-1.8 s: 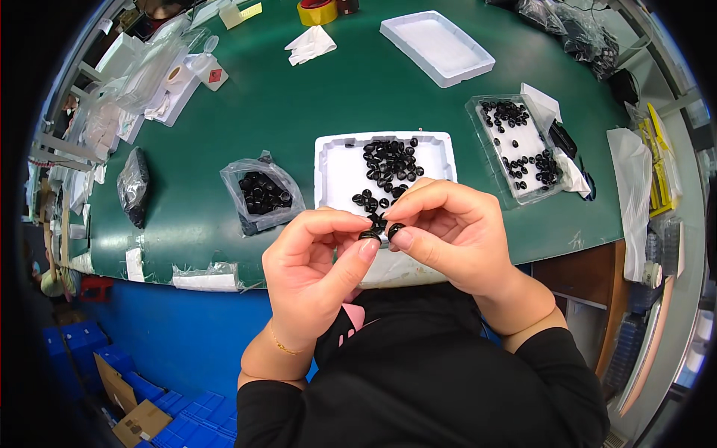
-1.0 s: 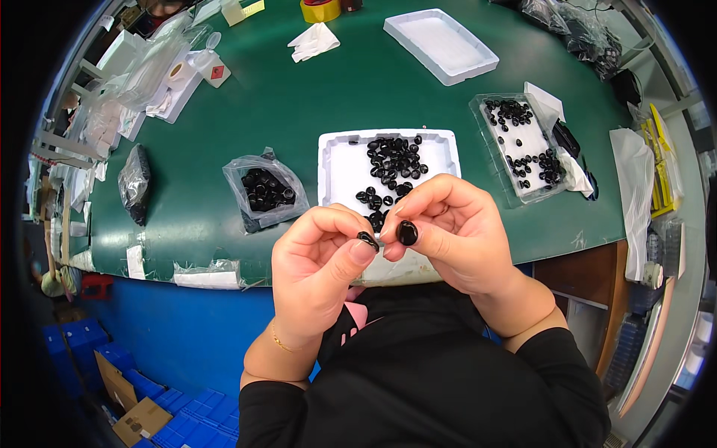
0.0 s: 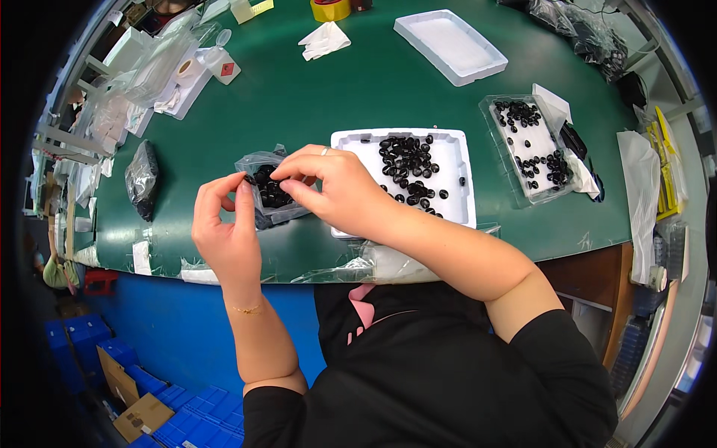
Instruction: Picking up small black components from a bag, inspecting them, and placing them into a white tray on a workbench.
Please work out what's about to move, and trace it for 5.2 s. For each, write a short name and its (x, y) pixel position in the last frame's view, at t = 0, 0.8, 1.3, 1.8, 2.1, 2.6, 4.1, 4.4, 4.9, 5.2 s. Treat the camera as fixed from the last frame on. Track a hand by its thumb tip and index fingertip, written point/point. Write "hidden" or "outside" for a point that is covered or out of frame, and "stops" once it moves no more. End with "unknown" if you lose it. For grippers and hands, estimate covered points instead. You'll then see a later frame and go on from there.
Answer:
glossy black round button: hidden hidden (399, 193) (398, 234) (397, 237) (392, 247) hidden hidden hidden hidden
glossy black round button: hidden hidden hidden hidden hidden hidden hidden hidden (361, 205) (363, 234)
glossy black round button: hidden hidden hidden hidden hidden hidden hidden hidden (386, 191) (389, 228)
left hand: (245, 189)/(243, 176) (372, 199)/(364, 194) (370, 211)/(363, 209) (359, 260)/(357, 241) (369, 260)/(365, 217) (367, 257)/(358, 229) (358, 197)/(357, 189) (363, 211)/(358, 203) (355, 205)/(369, 191) (364, 239)/(360, 199)
right hand: (295, 179)/(285, 172) (399, 192)/(402, 187) (401, 195)/(397, 189) (402, 241)/(399, 219) (401, 244)/(398, 225) (398, 251)/(392, 228) (392, 172)/(386, 168) (390, 192)/(385, 188) (391, 196)/(387, 187) (394, 231)/(385, 213)

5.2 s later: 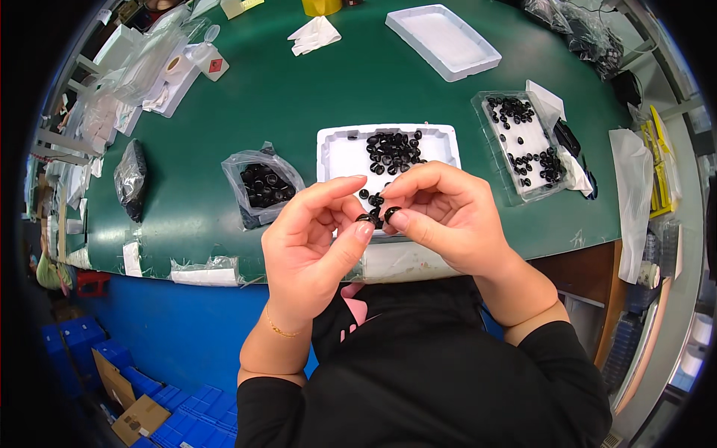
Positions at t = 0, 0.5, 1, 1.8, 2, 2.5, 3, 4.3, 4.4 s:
glossy black round button: (365, 220) (370, 235) (356, 231) (239, 185) hidden hidden hidden hidden hidden
glossy black round button: (392, 214) (395, 229) (408, 227) hidden hidden hidden hidden hidden hidden
glossy black round button: hidden hidden hidden hidden hidden hidden (351, 184) (370, 231) (370, 231)
left hand: (367, 225)/(363, 183) (366, 240)/(351, 208) (352, 229)/(372, 229) (236, 193)/(232, 183) (254, 178)/(253, 162) (358, 196)/(359, 188) (338, 183)/(352, 181) (366, 239)/(353, 220) (366, 239)/(354, 220)
right hand: (397, 217)/(388, 198) (398, 234)/(396, 212) (413, 221)/(404, 195) (290, 178)/(276, 172) (361, 152)/(353, 145) (391, 189)/(392, 181) (395, 190)/(399, 183) (397, 234)/(393, 211) (397, 232)/(394, 210)

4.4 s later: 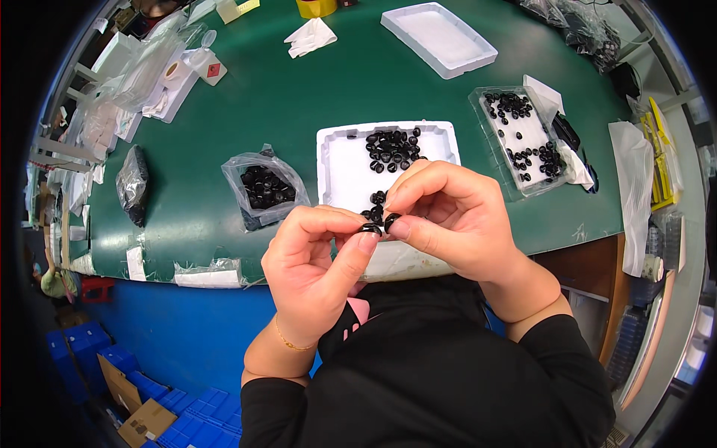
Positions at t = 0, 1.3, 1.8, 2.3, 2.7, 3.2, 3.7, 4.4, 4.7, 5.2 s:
glossy black round button: hidden hidden hidden (376, 186) (367, 215) (359, 222) (354, 220) (348, 257) (335, 230) (348, 214)
glossy black round button: hidden hidden hidden (393, 173) (391, 214) (404, 212) (403, 209) (312, 168) hidden hidden
left hand: (367, 238)/(354, 219) (236, 188)/(236, 170) (373, 168)/(374, 160) (375, 195)/(374, 178) (368, 227)/(354, 204) (362, 222)/(364, 210) (354, 219)/(370, 214) (343, 253)/(358, 247) (338, 233)/(340, 222) (346, 221)/(328, 199)
right hand: (397, 230)/(394, 208) (302, 185)/(290, 182) (419, 161)/(415, 157) (402, 175)/(395, 167) (397, 222)/(390, 182) (405, 212)/(394, 174) (405, 207)/(390, 177) (323, 161)/(307, 150) (308, 165)/(295, 153) (356, 224)/(356, 191)

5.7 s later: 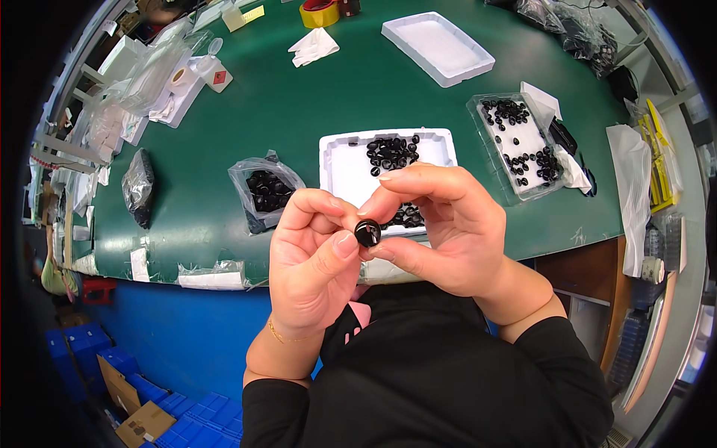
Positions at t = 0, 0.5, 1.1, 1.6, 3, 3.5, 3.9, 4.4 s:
cluster of black buttons: (392, 152) (392, 152) (392, 152) (392, 152) (392, 152) (388, 153) (389, 155) (390, 170)
left hand: (343, 238)/(334, 208) (342, 231)/(330, 212) (342, 235)/(332, 211) (342, 226)/(336, 198) (257, 186)/(248, 174) (370, 160)/(368, 141) (380, 167)/(381, 150) (325, 151)/(328, 146)
right hand: (376, 252)/(383, 185) (378, 249)/(385, 177) (376, 247)/(383, 183) (376, 244)/(383, 180) (432, 151)/(434, 119) (406, 158)/(405, 140) (401, 157)/(393, 140) (400, 138)/(391, 138)

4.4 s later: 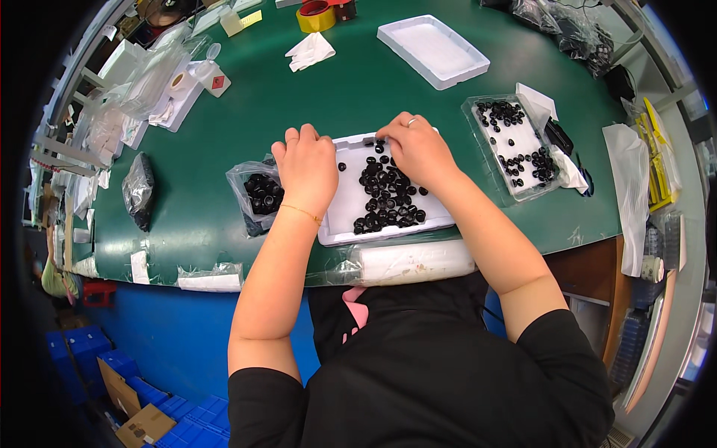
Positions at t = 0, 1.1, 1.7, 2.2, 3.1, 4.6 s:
glossy black round button: hidden hidden (375, 191) (366, 232) (350, 232) hidden
glossy black round button: hidden hidden (403, 144) (383, 228) (400, 223) hidden
left hand: (322, 155)/(325, 150) (371, 147)/(366, 150) (375, 197)/(369, 177) (367, 243)/(330, 182) (345, 229)/(363, 223) (305, 174)/(309, 161)
right hand: (397, 141)/(388, 141) (421, 137)/(419, 135) (412, 144)/(407, 139) (393, 232)/(381, 211) (403, 221)/(393, 184) (361, 147)/(352, 143)

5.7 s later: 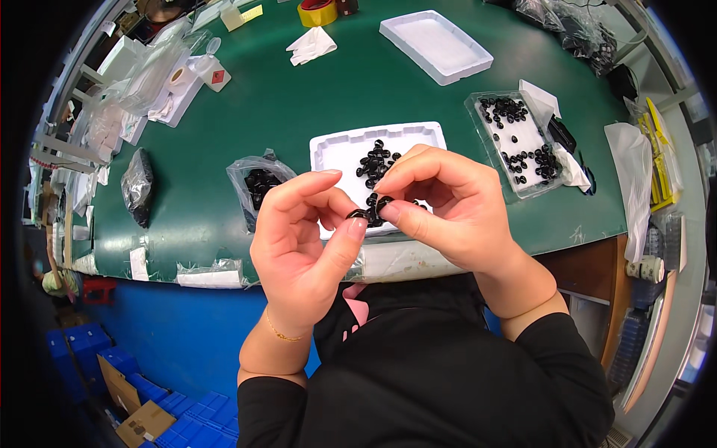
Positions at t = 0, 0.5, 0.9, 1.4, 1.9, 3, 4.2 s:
glossy black round button: (357, 215) (361, 223) (343, 221) (333, 220) hidden hidden hidden
left hand: (359, 224)/(339, 178) (362, 232)/(343, 201) (337, 222)/(350, 212) (328, 219)/(349, 212) (240, 185)/(239, 173) (356, 164)/(361, 152) (359, 225)/(348, 215)
right hand: (389, 215)/(383, 190) (389, 221)/(386, 197) (398, 207)/(388, 176) (390, 206)/(379, 182) (285, 187)/(275, 183) (382, 154)/(376, 150) (394, 222)/(372, 202)

